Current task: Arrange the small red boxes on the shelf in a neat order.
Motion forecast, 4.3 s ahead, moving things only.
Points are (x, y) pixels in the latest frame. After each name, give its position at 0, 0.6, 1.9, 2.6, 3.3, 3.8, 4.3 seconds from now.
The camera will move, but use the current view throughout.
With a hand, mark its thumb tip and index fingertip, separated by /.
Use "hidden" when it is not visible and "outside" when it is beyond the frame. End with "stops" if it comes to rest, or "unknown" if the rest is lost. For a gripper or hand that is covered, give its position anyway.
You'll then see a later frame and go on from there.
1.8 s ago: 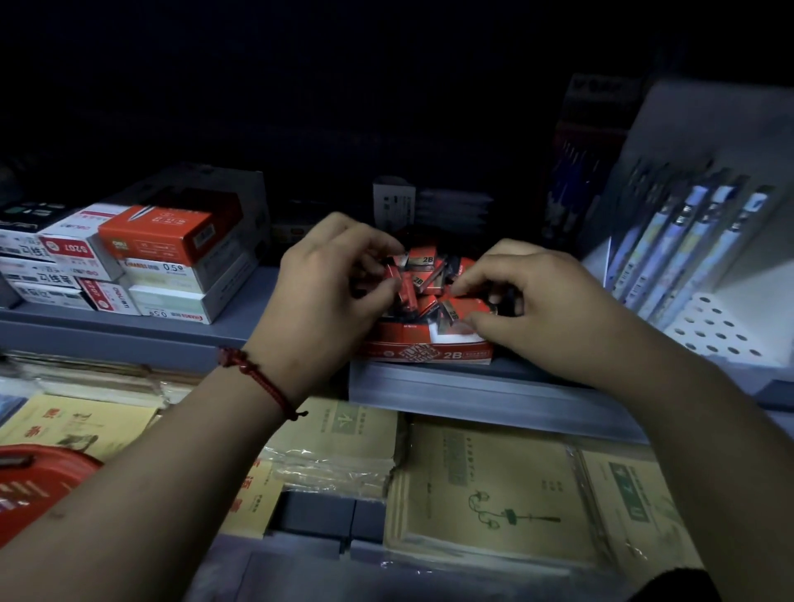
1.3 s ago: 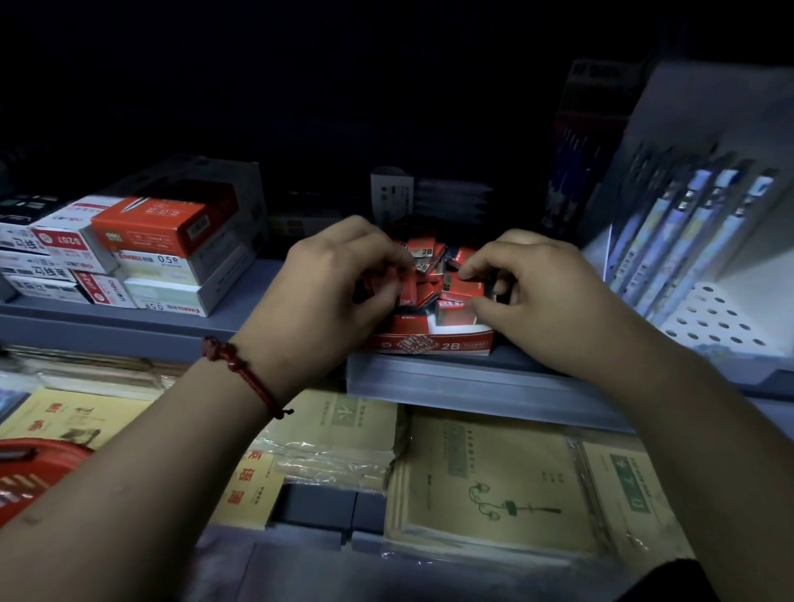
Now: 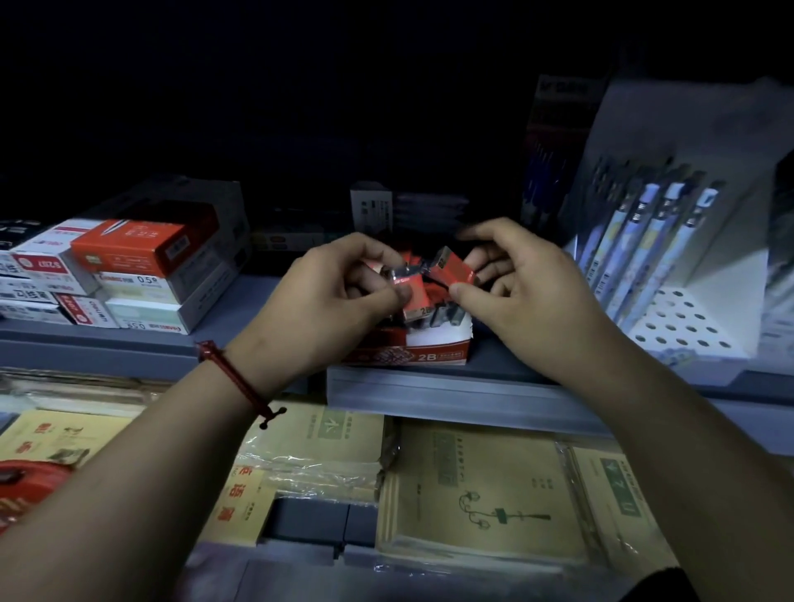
small red boxed eraser: (452, 269) (451, 330) (395, 337) stops
small red boxed eraser: (413, 294) (424, 332) (378, 332) stops
left hand: (406, 290)/(402, 274) (431, 336)/(428, 320) (335, 303)/(334, 292) (311, 291)/(333, 295) (349, 284)/(338, 303) (359, 298)/(349, 273) (349, 285)/(334, 273)
right hand: (452, 287)/(451, 237) (451, 322)/(429, 318) (382, 306)/(370, 268) (368, 297)/(364, 277) (377, 286)/(373, 264) stops

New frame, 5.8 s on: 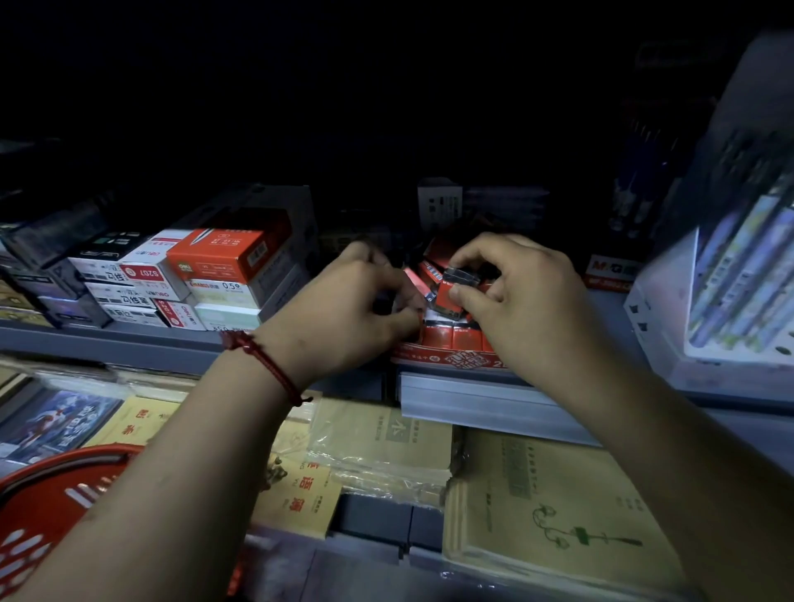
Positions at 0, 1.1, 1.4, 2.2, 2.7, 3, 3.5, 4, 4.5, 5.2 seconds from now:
small red boxed eraser: (455, 293) (456, 294) (457, 294) (466, 280) (463, 282) (463, 282) (463, 283) (476, 279) stops
small red boxed eraser: (418, 284) (420, 287) (409, 249) (443, 323) (447, 331) stops
left hand: (417, 313)/(420, 307) (423, 281)/(419, 260) (405, 249)/(400, 242) (441, 321)/(438, 297) (425, 303)/(422, 307) (418, 304)/(434, 294) (417, 291)/(414, 289) (435, 291)/(411, 268) (435, 303)/(429, 277) (436, 296)/(436, 278)
right hand: (452, 283)/(453, 264) (457, 286)/(455, 267) (455, 287)/(454, 267) (464, 270)/(470, 251) (463, 273)/(466, 252) (463, 274)/(465, 254) (464, 276)/(465, 256) (482, 268)/(480, 241) stops

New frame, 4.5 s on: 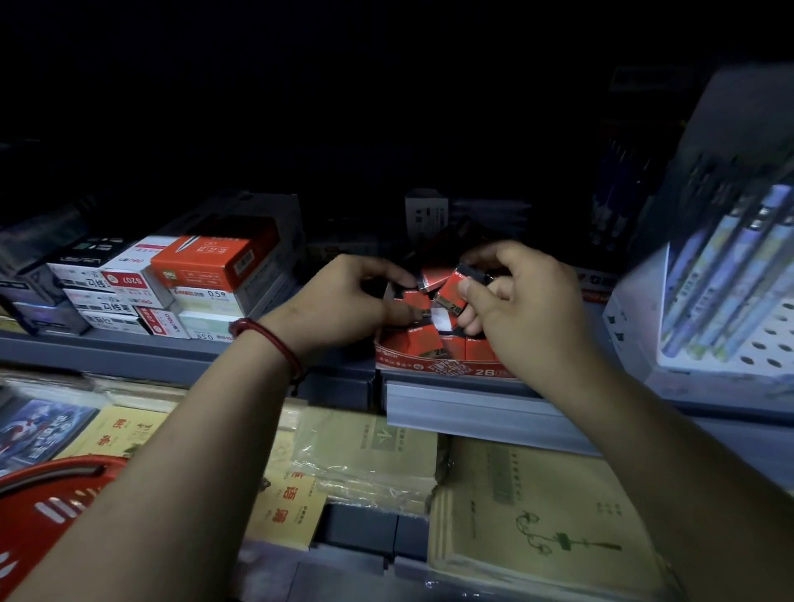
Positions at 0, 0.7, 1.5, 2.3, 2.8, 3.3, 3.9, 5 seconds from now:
small red boxed eraser: (459, 290) (460, 290) (456, 289) (453, 290) (456, 289) (468, 276) (460, 286) (453, 291)
left hand: (421, 313)/(415, 287) (422, 306)/(423, 288) (428, 307)/(428, 293) (440, 319)/(420, 303) (433, 296)/(418, 299) (441, 296)/(419, 307) (410, 325)/(408, 295) (378, 325)/(359, 279)
right hand: (464, 277)/(463, 252) (465, 276)/(463, 254) (460, 277)/(460, 258) (456, 279)/(461, 260) (460, 280)/(463, 263) (475, 264)/(487, 275) (466, 276)/(468, 255) (458, 282)/(460, 261)

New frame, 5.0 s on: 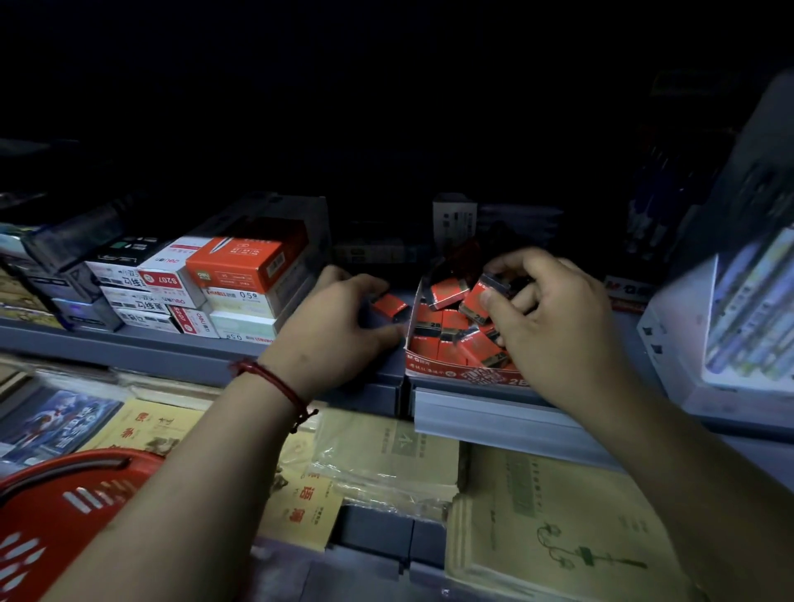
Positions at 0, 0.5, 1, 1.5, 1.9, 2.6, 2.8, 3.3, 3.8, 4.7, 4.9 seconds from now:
small red boxed eraser: (484, 298) (485, 295) (483, 291) (481, 281) (485, 281) (525, 286) (527, 283) (530, 285) (528, 287) stops
small red boxed eraser: (391, 305) (422, 294) (443, 322) hidden hidden hidden hidden hidden hidden hidden hidden
small red boxed eraser: (447, 293) (447, 293) (447, 293) (447, 293) (459, 306) (463, 318) hidden hidden hidden hidden hidden
left hand: (405, 330)/(386, 283) (428, 314)/(422, 268) (464, 322)/(420, 319) (444, 315)/(443, 282) (459, 305)/(462, 272) (449, 297)/(452, 289) (487, 312)/(509, 305) (488, 311)/(495, 315) (478, 318)/(480, 332) (494, 317)/(490, 304) (498, 316)/(484, 309)
right hand: (489, 289)/(492, 268) (492, 283)/(495, 264) (496, 275)/(500, 265) (491, 268)/(497, 263) (501, 267)/(509, 278) (544, 269)/(544, 280) (547, 268)/(556, 286) (552, 269)/(556, 288) (549, 269)/(554, 289) (543, 270)/(546, 290) (543, 271)/(549, 292)

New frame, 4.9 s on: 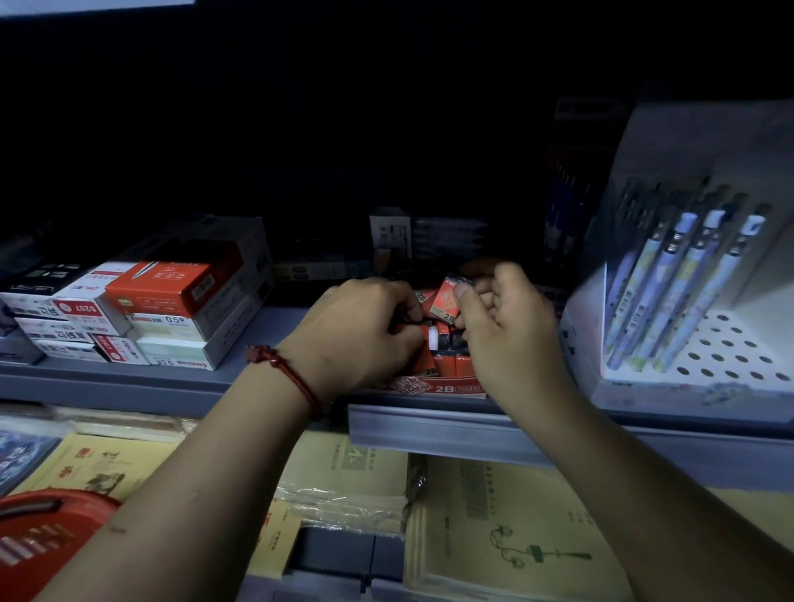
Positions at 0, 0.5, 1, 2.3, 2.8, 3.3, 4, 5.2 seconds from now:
small red boxed eraser: hidden hidden (419, 332) (419, 332) (419, 332) (419, 332) (411, 314) (420, 334)
left hand: (425, 327)/(416, 320) (407, 315)/(412, 310) (408, 311)/(415, 318) (409, 307)/(413, 313) (403, 313)/(420, 323) (411, 290)/(412, 300) (406, 312)/(381, 316) (416, 315)/(418, 302)
right hand: (463, 282)/(470, 302) (467, 282)/(474, 299) (464, 283)/(471, 301) (463, 284)/(470, 302) (464, 287)/(469, 298) (463, 283)/(470, 300) (456, 287)/(459, 281) (458, 289)/(459, 281)

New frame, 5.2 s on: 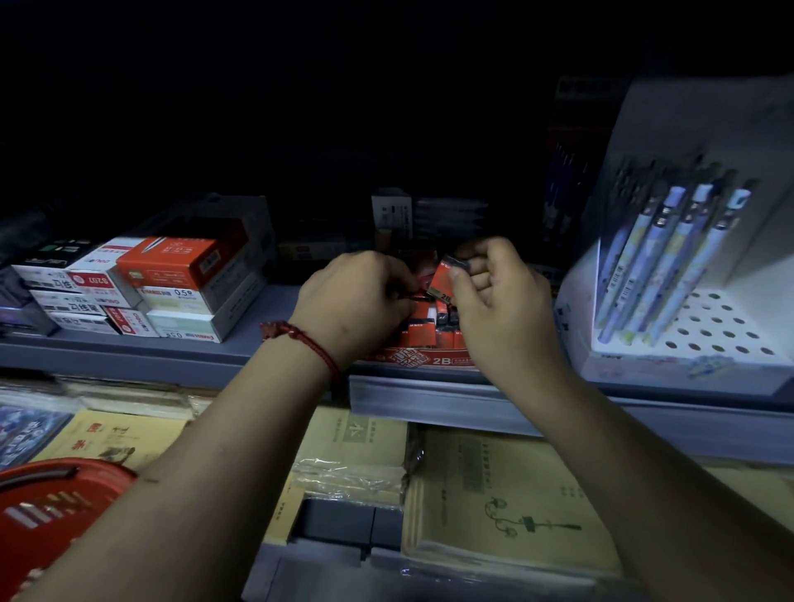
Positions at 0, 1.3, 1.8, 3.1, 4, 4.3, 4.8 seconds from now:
small red boxed eraser: (445, 279) (464, 273) (469, 273) (446, 293) (479, 258) stops
small red boxed eraser: (419, 310) (443, 299) (431, 291) (414, 302) (425, 297) (436, 308) hidden
left hand: (416, 291)/(418, 280) (475, 299)/(442, 290) (437, 280)/(418, 275) (412, 292)/(402, 285) (429, 287)/(428, 270) (422, 291)/(435, 267) (435, 293)/(441, 300)
right hand: (456, 265)/(457, 257) (481, 258)/(488, 271) (488, 258)/(495, 272) (436, 296)/(434, 271) (487, 253)/(494, 253) stops

